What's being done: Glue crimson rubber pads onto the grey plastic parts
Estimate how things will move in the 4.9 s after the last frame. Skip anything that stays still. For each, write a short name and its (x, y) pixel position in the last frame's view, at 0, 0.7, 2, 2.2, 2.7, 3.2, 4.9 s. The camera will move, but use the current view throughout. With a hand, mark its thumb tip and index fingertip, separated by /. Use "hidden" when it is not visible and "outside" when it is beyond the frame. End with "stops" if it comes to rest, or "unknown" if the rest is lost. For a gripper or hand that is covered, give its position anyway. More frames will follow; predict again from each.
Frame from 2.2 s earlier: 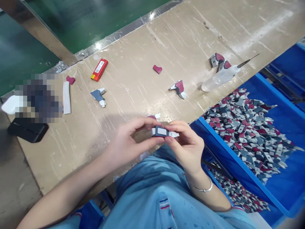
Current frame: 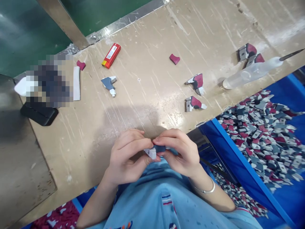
grey plastic part with crimson pad: (154, 151) (152, 148) (149, 144) (148, 144) (152, 149) (156, 146) (138, 121)
grey plastic part without pad: (109, 84) (109, 84) (109, 84) (109, 84) (109, 84) (109, 84) (96, 106)
left hand: (161, 153)/(156, 151) (157, 149)/(151, 145) (154, 150)/(138, 137) (155, 147)/(138, 135) (157, 150)/(148, 142) (153, 150)/(146, 145) (109, 161)/(99, 140)
right hand: (161, 152)/(151, 144) (156, 150)/(148, 141) (155, 141)/(144, 138) (157, 140)/(143, 141) (157, 146)/(151, 143) (157, 148)/(167, 137) (99, 109)/(94, 111)

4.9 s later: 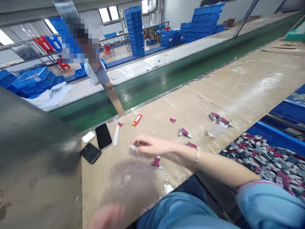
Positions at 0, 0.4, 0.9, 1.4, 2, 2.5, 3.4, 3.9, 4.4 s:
grey plastic part without pad: (135, 147) (174, 179) (181, 180) (168, 172) (169, 142) (162, 115) outside hidden hidden
grey plastic part with crimson pad: (184, 133) (184, 133) (184, 133) (175, 131) hidden hidden hidden hidden hidden
left hand: (141, 186)/(136, 169) (168, 185)/(171, 164) (183, 191)/(180, 167) (168, 174)/(166, 160) (172, 142)/(163, 136) (172, 114)/(158, 109) outside unknown
right hand: (135, 149)/(131, 150) (169, 176)/(170, 179) (177, 183)/(178, 185) (168, 147)/(166, 135) (250, 116)/(229, 126) (294, 155)/(283, 165) outside unknown

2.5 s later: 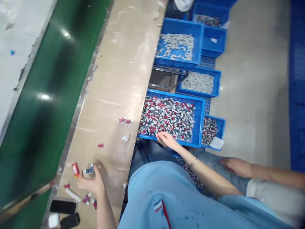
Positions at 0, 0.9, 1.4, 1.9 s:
grey plastic part without pad: (90, 170) (185, 117) (209, 127) outside
left hand: (96, 163)/(84, 165) (191, 123)/(185, 110) (214, 133)/(210, 124) outside
right hand: (156, 134)/(156, 137) (188, 157)/(186, 157) (197, 185)/(194, 183) unknown

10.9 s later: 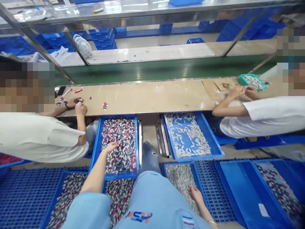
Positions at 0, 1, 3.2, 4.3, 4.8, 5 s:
left hand: (120, 144)/(118, 144) (126, 146)/(122, 147) (130, 166)/(129, 170) (134, 143)/(135, 146) stops
right hand: (183, 182)/(183, 185) (138, 116)/(140, 117) (141, 102)/(143, 103) stops

